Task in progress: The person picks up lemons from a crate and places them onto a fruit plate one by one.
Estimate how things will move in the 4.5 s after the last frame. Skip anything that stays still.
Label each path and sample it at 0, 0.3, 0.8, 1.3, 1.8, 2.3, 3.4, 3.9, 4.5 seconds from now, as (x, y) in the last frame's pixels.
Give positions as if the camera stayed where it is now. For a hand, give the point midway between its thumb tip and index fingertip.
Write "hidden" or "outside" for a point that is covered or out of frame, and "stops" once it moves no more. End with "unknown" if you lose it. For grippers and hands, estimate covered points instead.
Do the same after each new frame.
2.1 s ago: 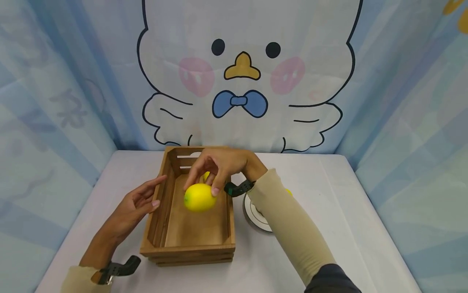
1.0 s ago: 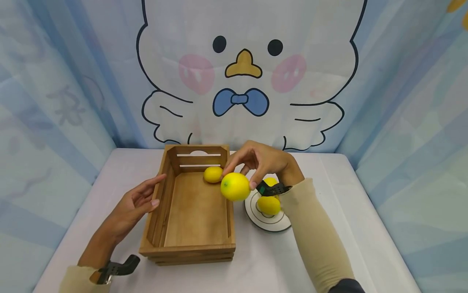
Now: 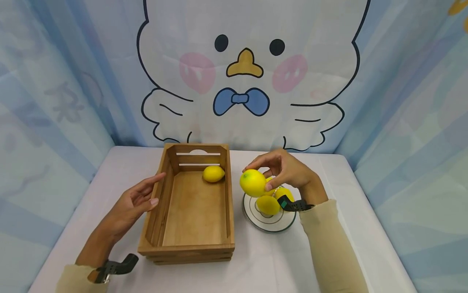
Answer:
yellow lemon: (253, 182) (251, 183) (248, 185) (248, 189) (248, 192) (248, 195) (252, 197) stops
right hand: (257, 179) (255, 180) (251, 183) (248, 189) (247, 191) (247, 194) (250, 195) (249, 185) (247, 175)

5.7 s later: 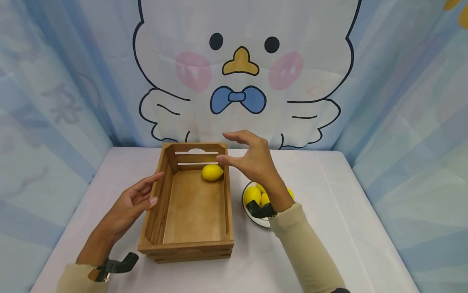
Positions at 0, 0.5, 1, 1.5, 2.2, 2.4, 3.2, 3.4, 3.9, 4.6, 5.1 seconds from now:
yellow lemon: (212, 173) (212, 173) (212, 173) (212, 173) (212, 173) (212, 173) (210, 176) (209, 176) (203, 177) (197, 182) (195, 185)
right hand: (222, 147) (205, 139) (188, 136) (182, 143) (190, 161) (193, 163) (200, 170) (201, 171) (198, 172) (195, 176) (192, 180)

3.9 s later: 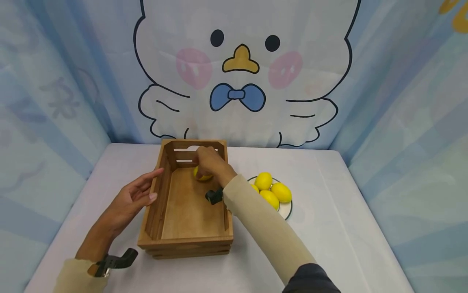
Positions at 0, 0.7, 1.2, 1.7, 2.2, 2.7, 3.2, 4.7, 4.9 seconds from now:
yellow lemon: (203, 173) (197, 178) (195, 181) (195, 182) (196, 186) (190, 195) (185, 203) (180, 189) (183, 183)
right hand: (197, 169) (194, 172) (191, 177) (193, 180) (193, 185) (188, 196) (182, 201) (179, 185) (183, 178)

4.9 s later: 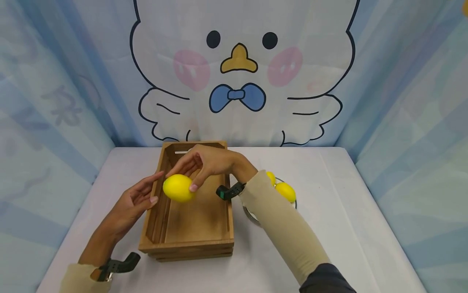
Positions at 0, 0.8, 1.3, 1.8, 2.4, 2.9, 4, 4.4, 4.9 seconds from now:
yellow lemon: (178, 188) (199, 166) (218, 167) (234, 171) (255, 173) (267, 179) (266, 208) (263, 211) (264, 213)
right hand: (182, 182) (203, 162) (222, 163) (238, 168) (258, 171) (271, 176) (266, 207) (261, 211) (262, 212)

